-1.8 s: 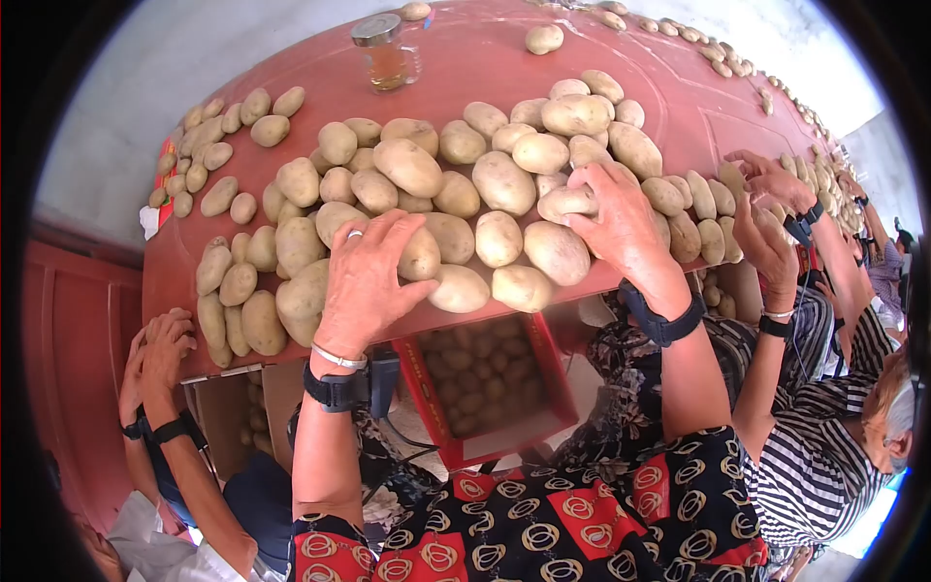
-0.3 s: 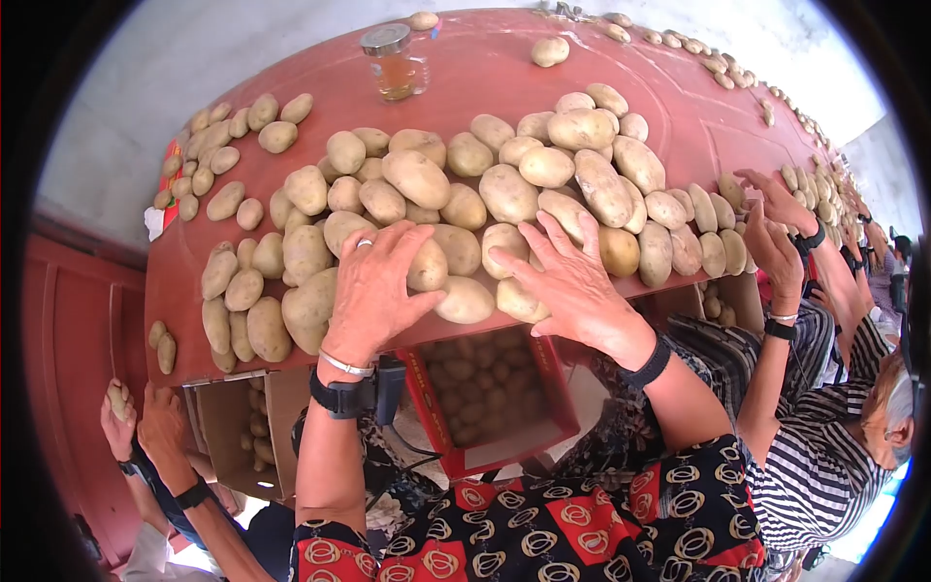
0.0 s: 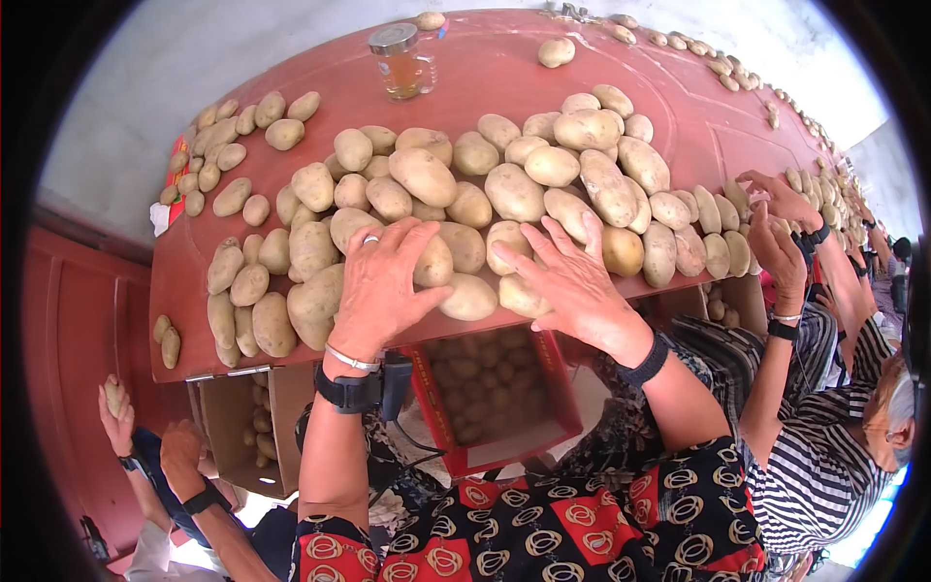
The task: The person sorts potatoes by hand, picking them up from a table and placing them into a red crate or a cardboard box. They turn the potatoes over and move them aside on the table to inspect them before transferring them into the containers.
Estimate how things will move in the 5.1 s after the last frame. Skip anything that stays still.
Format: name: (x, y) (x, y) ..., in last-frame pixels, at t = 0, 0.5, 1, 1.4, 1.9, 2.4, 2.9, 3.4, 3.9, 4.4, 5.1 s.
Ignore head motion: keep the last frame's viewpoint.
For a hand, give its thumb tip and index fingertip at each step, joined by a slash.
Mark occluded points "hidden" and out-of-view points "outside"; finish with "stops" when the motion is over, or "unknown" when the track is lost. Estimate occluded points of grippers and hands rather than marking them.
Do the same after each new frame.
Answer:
plump tan potato: (431, 260) (432, 257) (426, 227) (471, 198) (547, 123) (547, 128) (545, 123) (545, 124) (546, 126) (537, 128) (547, 125)
left hand: (440, 293)/(432, 225) (445, 284)/(434, 225) (414, 224)/(414, 187) (448, 220)/(432, 175) (435, 236)/(426, 199) (380, 231)/(369, 198) (385, 228)/(382, 203) (386, 231)/(383, 207) (394, 232)/(393, 207) (399, 233)/(400, 208) (406, 235)/(407, 211)
right hand: (540, 320)/(500, 246) (542, 325)/(503, 238) (471, 280)/(464, 202) (468, 229)/(466, 162) (554, 147)/(548, 98) (556, 153)/(550, 117) (571, 143)/(567, 111) (561, 134)/(570, 106) (546, 134)/(560, 113) (536, 145)/(545, 112) (562, 142)/(568, 115)

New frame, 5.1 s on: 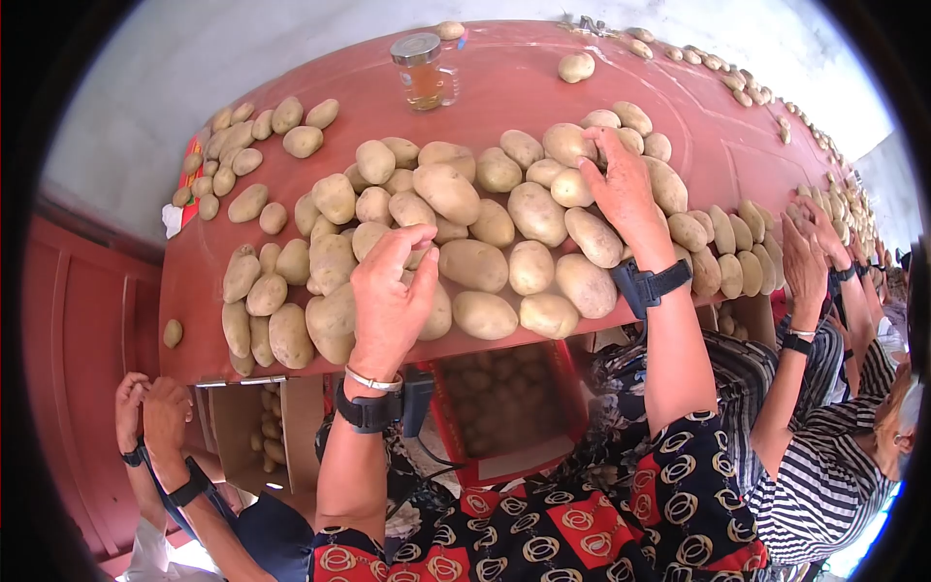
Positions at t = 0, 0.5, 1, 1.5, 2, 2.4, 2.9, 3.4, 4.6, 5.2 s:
large oval potato: (447, 192) (447, 192) (447, 192) (446, 190) (449, 197) (448, 194) (525, 151) (526, 159) stops
speckled pinkish potato: (412, 211) (412, 211) (412, 211) (412, 211) (412, 211) (412, 211) (412, 211) (412, 211) (428, 221) (432, 231)
left hand: (430, 253)/(432, 229) (424, 251)/(423, 227) (412, 254)/(402, 219) (433, 279)/(414, 223) (432, 285)/(420, 226) (432, 285)/(425, 228) (433, 287)/(427, 230) (436, 286)/(429, 231) (436, 278)/(428, 244) (430, 273)/(414, 221)
right hand: (584, 162)/(590, 135) (596, 153)/(594, 126) (501, 222)/(500, 195) (457, 216)/(472, 166) (443, 227)/(462, 169) (447, 202)/(459, 173) (525, 163)/(541, 131) (537, 171)/(548, 140) (436, 245)/(428, 198) (446, 263)/(440, 216)

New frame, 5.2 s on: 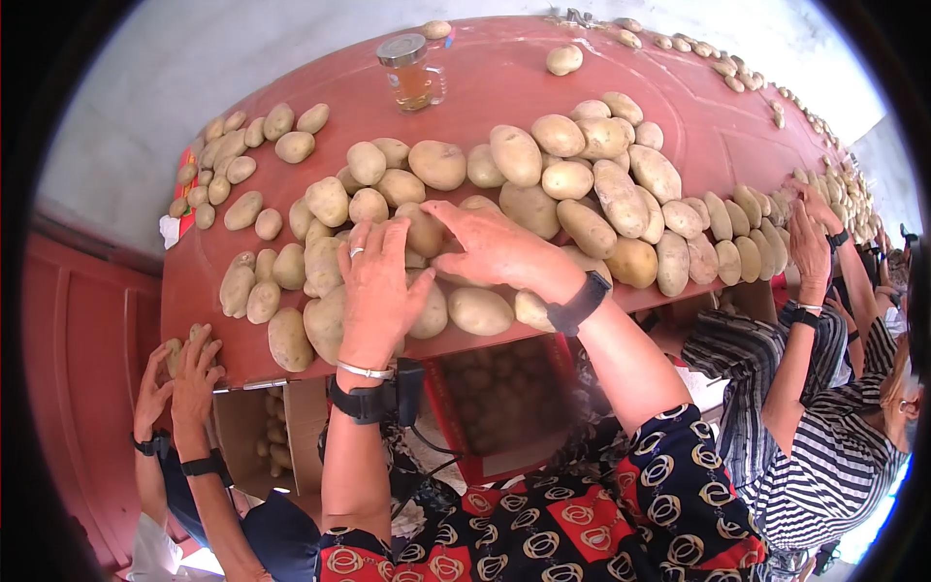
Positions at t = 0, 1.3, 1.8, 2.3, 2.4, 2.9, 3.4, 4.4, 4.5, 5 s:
speckled pinkish potato: (423, 228) (549, 238) (555, 249) stops
left hand: (423, 270)/(404, 220) (361, 239)/(356, 212) (375, 237)/(371, 210) (362, 236)/(358, 212) (356, 238)/(353, 215) (337, 246)/(331, 225) (416, 303)/(409, 266) (411, 301)/(406, 264) (409, 304)/(403, 268) (402, 302)/(397, 266)
right hand: (438, 260)/(431, 213) (546, 274)/(543, 260) (563, 224)/(578, 169) (628, 204)/(644, 170) (619, 210)/(638, 179) (618, 208)/(635, 177) (611, 207)/(636, 180) (606, 209)/(633, 179) (608, 209)/(634, 181) (616, 219)/(645, 191)

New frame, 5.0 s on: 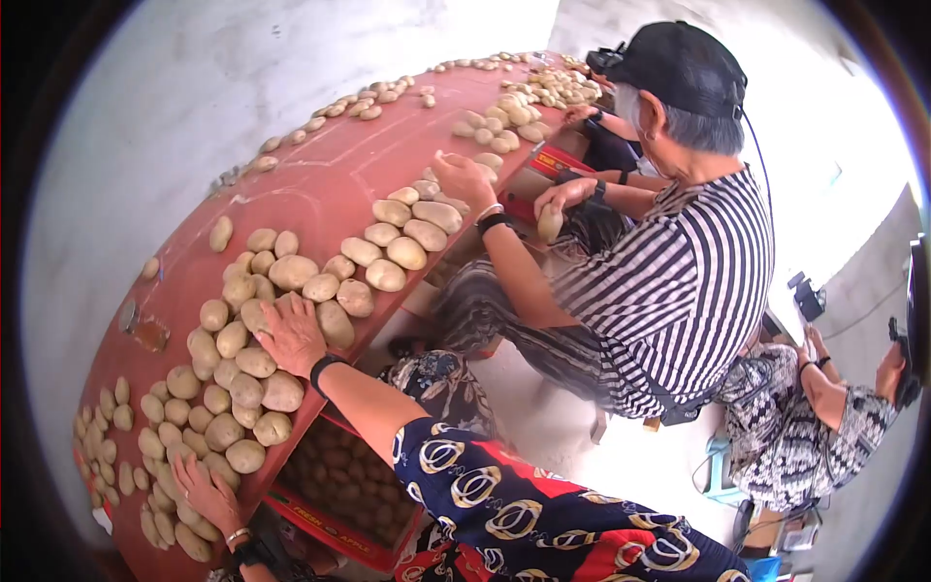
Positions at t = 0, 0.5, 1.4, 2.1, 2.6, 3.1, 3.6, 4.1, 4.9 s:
pinkish oval potato: hidden hidden (235, 467) (262, 424) (210, 403) (217, 369) stops
left hand: (209, 475)/(190, 456) (205, 477)/(178, 468) (248, 475)/(229, 459) (274, 424)/(241, 413) (220, 400)/(198, 395) (223, 376)/(207, 371) (232, 372)/(210, 362) (226, 379)/(209, 361) (222, 380)/(208, 363)

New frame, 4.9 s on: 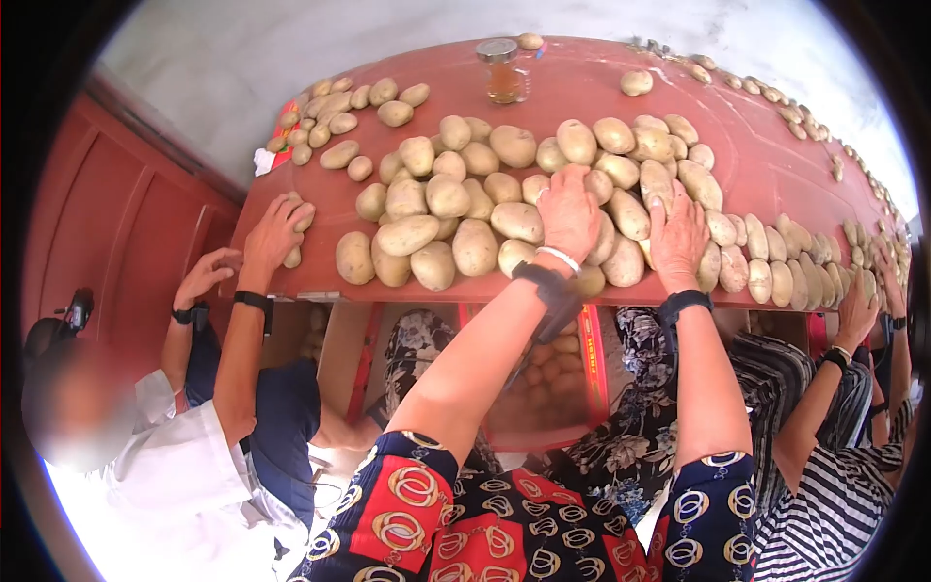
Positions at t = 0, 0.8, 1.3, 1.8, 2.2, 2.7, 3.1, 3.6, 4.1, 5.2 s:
long yellowish potato: (407, 234) (407, 234) (415, 230) (416, 227) (416, 227) (558, 262) (568, 253) (562, 248) stops
pale oval potato: (454, 132) (454, 132) (454, 132) (454, 132) (454, 132) (454, 132) (454, 132) (454, 132) (454, 132) (500, 120)
left hand: (582, 193)/(584, 168) (485, 213)/(478, 180) (421, 247)/(404, 212) (430, 241)/(404, 213) (430, 242)/(406, 212) (545, 285)/(562, 238) (537, 265)/(576, 225) (525, 161)/(517, 117) (525, 173)/(525, 143) (497, 140)/(497, 105)

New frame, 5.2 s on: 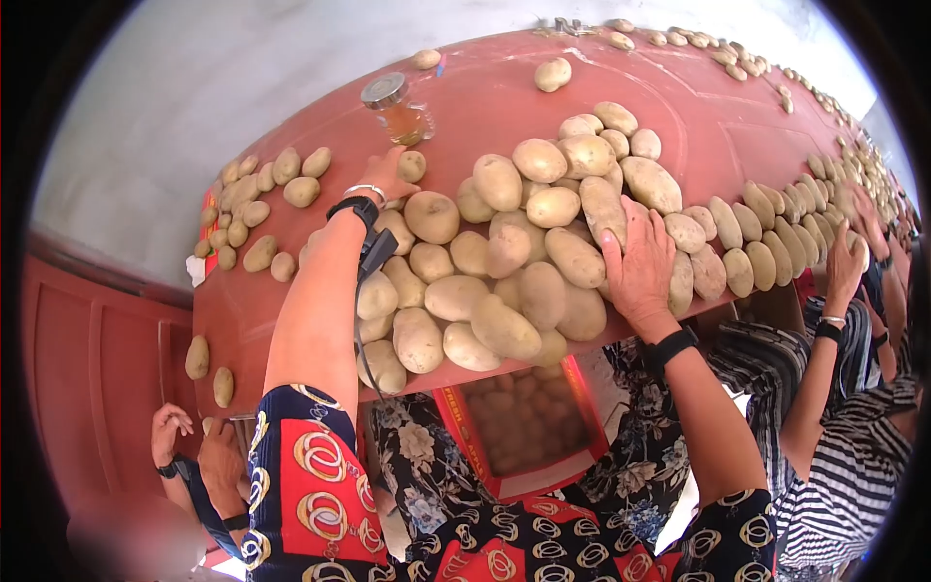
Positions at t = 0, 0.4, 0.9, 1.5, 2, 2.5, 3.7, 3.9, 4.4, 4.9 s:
pale oval potato: (410, 166) (380, 144) (375, 212) (451, 220) (476, 218) stops
rounded yellowish potato: (375, 295) (375, 295) (375, 295) hidden hidden hidden (377, 296) (378, 291) (401, 292) (460, 276)
left hand: (413, 190)/(403, 149) (393, 168)/(375, 138) (382, 237)/(380, 203) (458, 246)/(442, 201) (450, 241)/(453, 185) (421, 325)/(437, 282) (385, 323)/(374, 269) (384, 316)/(377, 263) (422, 318)/(394, 269) (457, 277)/(437, 250)

